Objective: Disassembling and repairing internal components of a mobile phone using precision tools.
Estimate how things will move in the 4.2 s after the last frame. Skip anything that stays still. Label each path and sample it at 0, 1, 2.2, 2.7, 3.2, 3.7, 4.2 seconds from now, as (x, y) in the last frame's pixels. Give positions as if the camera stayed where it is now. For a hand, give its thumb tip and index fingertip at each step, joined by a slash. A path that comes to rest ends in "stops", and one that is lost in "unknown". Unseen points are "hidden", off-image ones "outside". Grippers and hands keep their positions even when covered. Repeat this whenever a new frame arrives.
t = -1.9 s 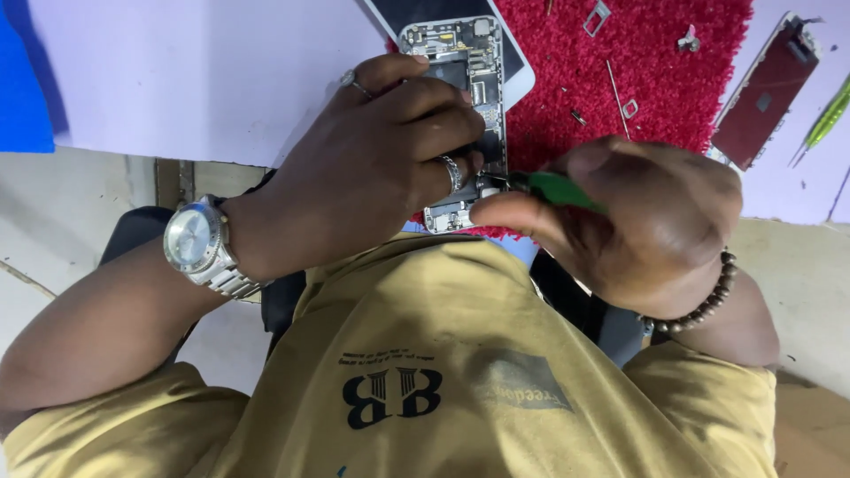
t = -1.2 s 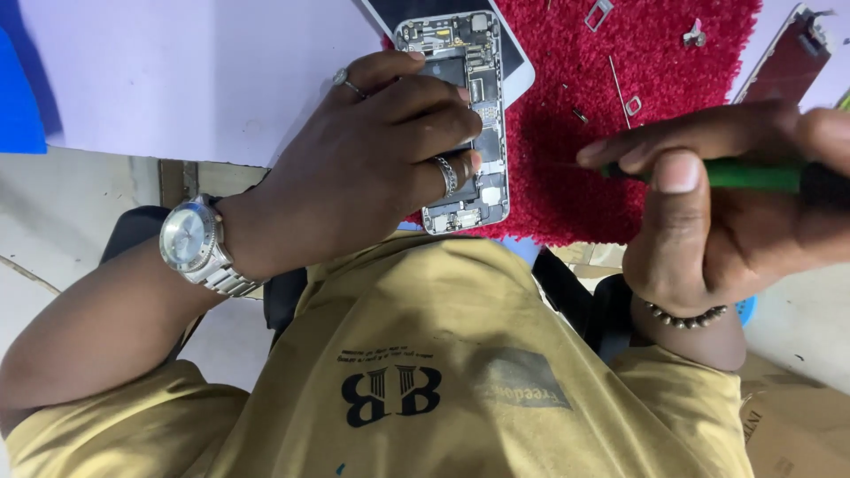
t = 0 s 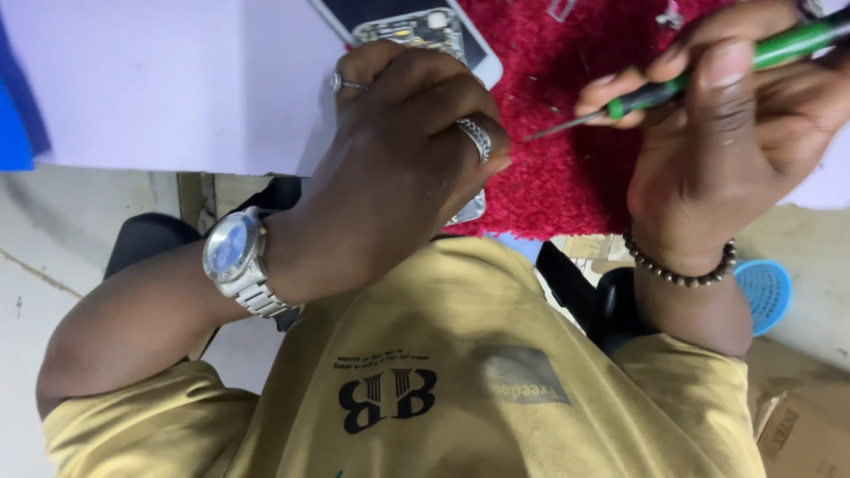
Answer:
green-handled precision screwdriver: (691, 82) (725, 89) (743, 152) (754, 176) (714, 185) (612, 104) (578, 109)
left hand: (496, 142)/(482, 156) (527, 104)/(491, 145) (532, 197)/(531, 194) (541, 210)/(531, 208) (509, 239)/(521, 178) (442, 161)/(447, 135) (449, 148)/(431, 150)
right hand: (726, 45)/(742, 37) (720, 53)/outside (708, 173)/(812, 122) (691, 191)/(820, 145) (647, 198)/(628, 155) (576, 108)/(698, 64) (540, 111)/(670, 60)

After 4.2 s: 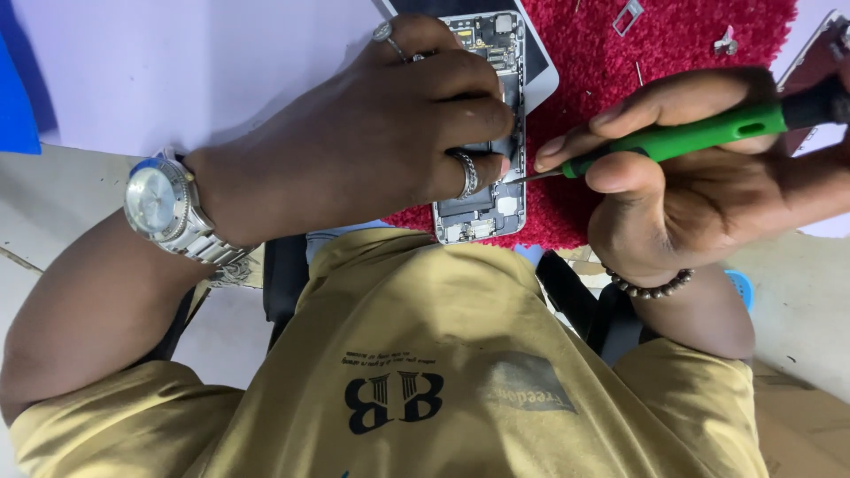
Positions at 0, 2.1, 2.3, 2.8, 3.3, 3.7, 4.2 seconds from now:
green-handled precision screwdriver: (671, 141) (591, 209) (569, 206) (624, 192) (587, 192) (599, 180) (671, 237)
left hand: (503, 159)/(481, 158) (500, 151)/(446, 163) (506, 158)/(445, 163) (496, 148)/(487, 142) (498, 149)/(475, 139) (497, 155)/(495, 156) (488, 151)/(473, 142)
right hand: (616, 134)/(805, 109) (548, 231)/(631, 180) (547, 247)/(570, 183) (549, 177)/(580, 144) (514, 177)/(545, 154) (539, 168)/(549, 150) (742, 289)/(762, 214)

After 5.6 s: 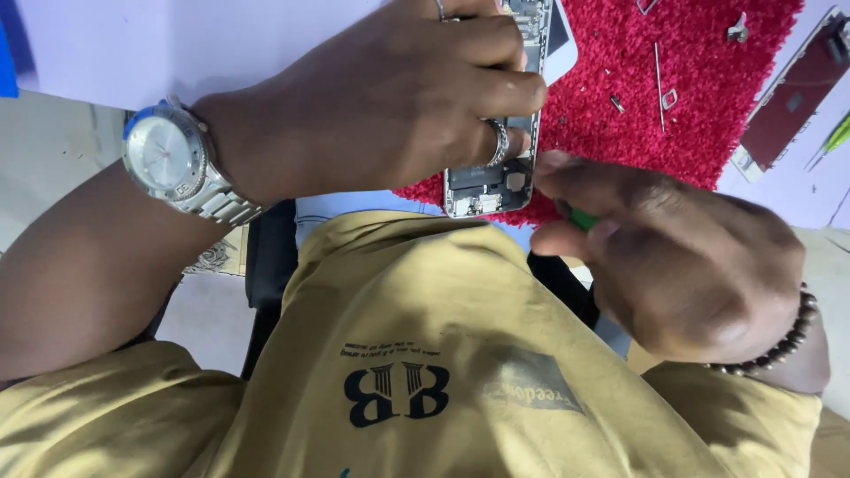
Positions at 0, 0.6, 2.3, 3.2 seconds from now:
green-handled precision screwdriver: (582, 216) (577, 216) (779, 203) (841, 81)
left hand: (518, 139)/(448, 153) (508, 131)/(435, 152) (513, 197)/(513, 143) (507, 219)/(504, 137)
right hand: (540, 226)/(603, 241) (535, 214)/(590, 249) (745, 206)/outside (835, 78)/outside

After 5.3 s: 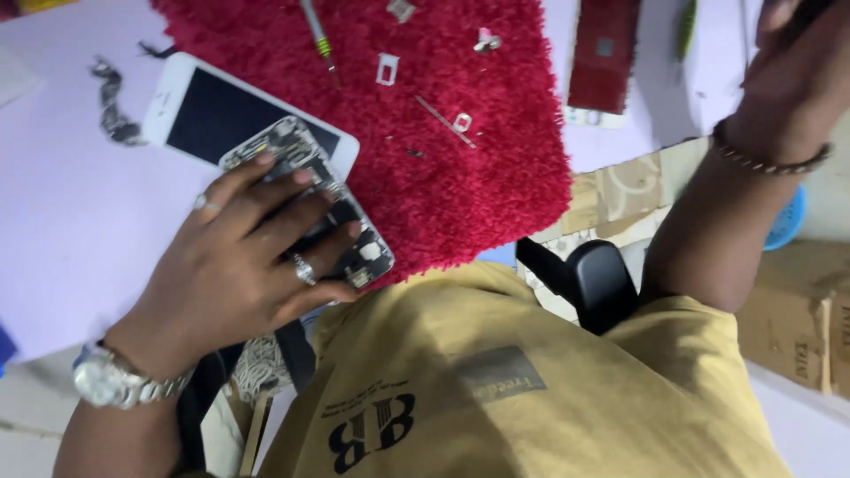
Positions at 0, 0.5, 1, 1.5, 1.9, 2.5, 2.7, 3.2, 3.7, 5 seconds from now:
green-handled precision screwdriver: hidden hidden hidden (569, 263) (586, 182) (609, 74) (594, 80) (590, 82) (659, 188) (615, 303)
left hand: (361, 294)/(351, 234) (356, 291)/(353, 233) (361, 292)/(359, 233) (356, 296)/(360, 234) (362, 292)/(361, 232) (366, 294)/(359, 232) (366, 293)/(359, 231) (367, 296)/(362, 230) (411, 241)/(393, 194) (415, 265)/(433, 246)

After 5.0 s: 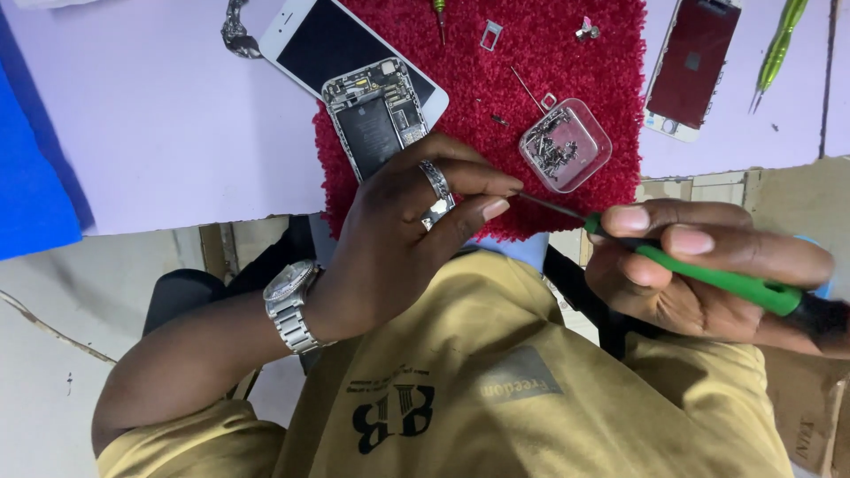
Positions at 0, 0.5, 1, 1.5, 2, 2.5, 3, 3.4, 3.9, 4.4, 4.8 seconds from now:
green-handled precision screwdriver: (691, 268) (688, 268) (782, 210) (713, 89) (723, 89) (722, 92) (720, 92) (722, 93) (720, 93) (710, 101) (715, 96)
left hand: (494, 199)/(517, 182) (493, 199)/(515, 187) (539, 172)/(544, 176) (563, 122)/(517, 143) (559, 142)/(572, 121) (557, 130)/(607, 76) (539, 145)/(523, 172) (539, 144)/(529, 165) (540, 140)/(510, 163) (534, 149)/(511, 173) (525, 127)/(590, 92)
right hand: (803, 306)/(684, 250) (704, 285)/(658, 229) (785, 204)/(826, 190) (761, 94)/(820, 92) (771, 68)/(721, 108) (767, 73)/(752, 87) (763, 75)/(759, 85) (766, 72)/(752, 81) (760, 76)/(791, 76) (750, 84)/(823, 64) (760, 75)/(725, 100)

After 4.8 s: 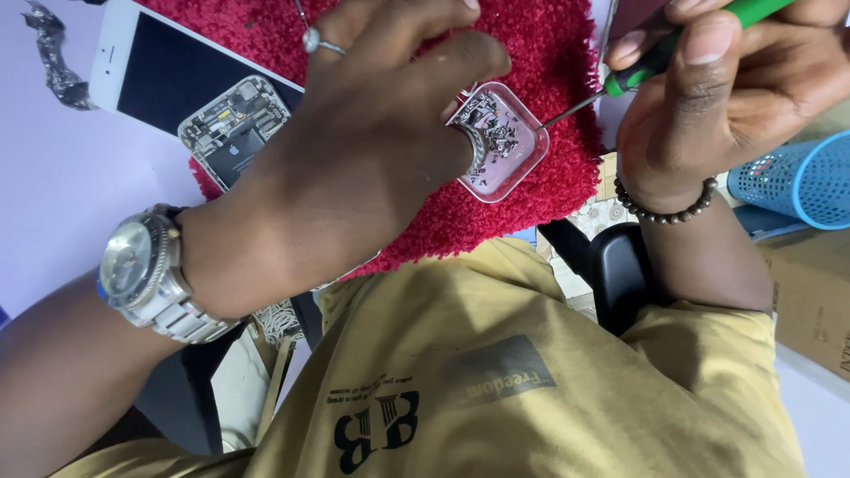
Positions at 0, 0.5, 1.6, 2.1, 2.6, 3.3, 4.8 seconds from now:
green-handled precision screwdriver: (664, 54) (665, 55) (642, 77) (643, 77) (603, 43) (617, 48) (821, 383)
left hand: (420, 138)/(489, 82) (444, 127)/(432, 157) (311, 149)/(344, 151) (315, 151)/(349, 152) (426, 164)/(406, 145) (495, 155)/(460, 188) (561, 329)/(558, 311)
right hand: (713, 28)/(685, 51) (710, 43)/(694, 46) (604, 79)/(785, 4) (609, 67)/outside (622, 14)/outside outside (749, 375)/(780, 376)

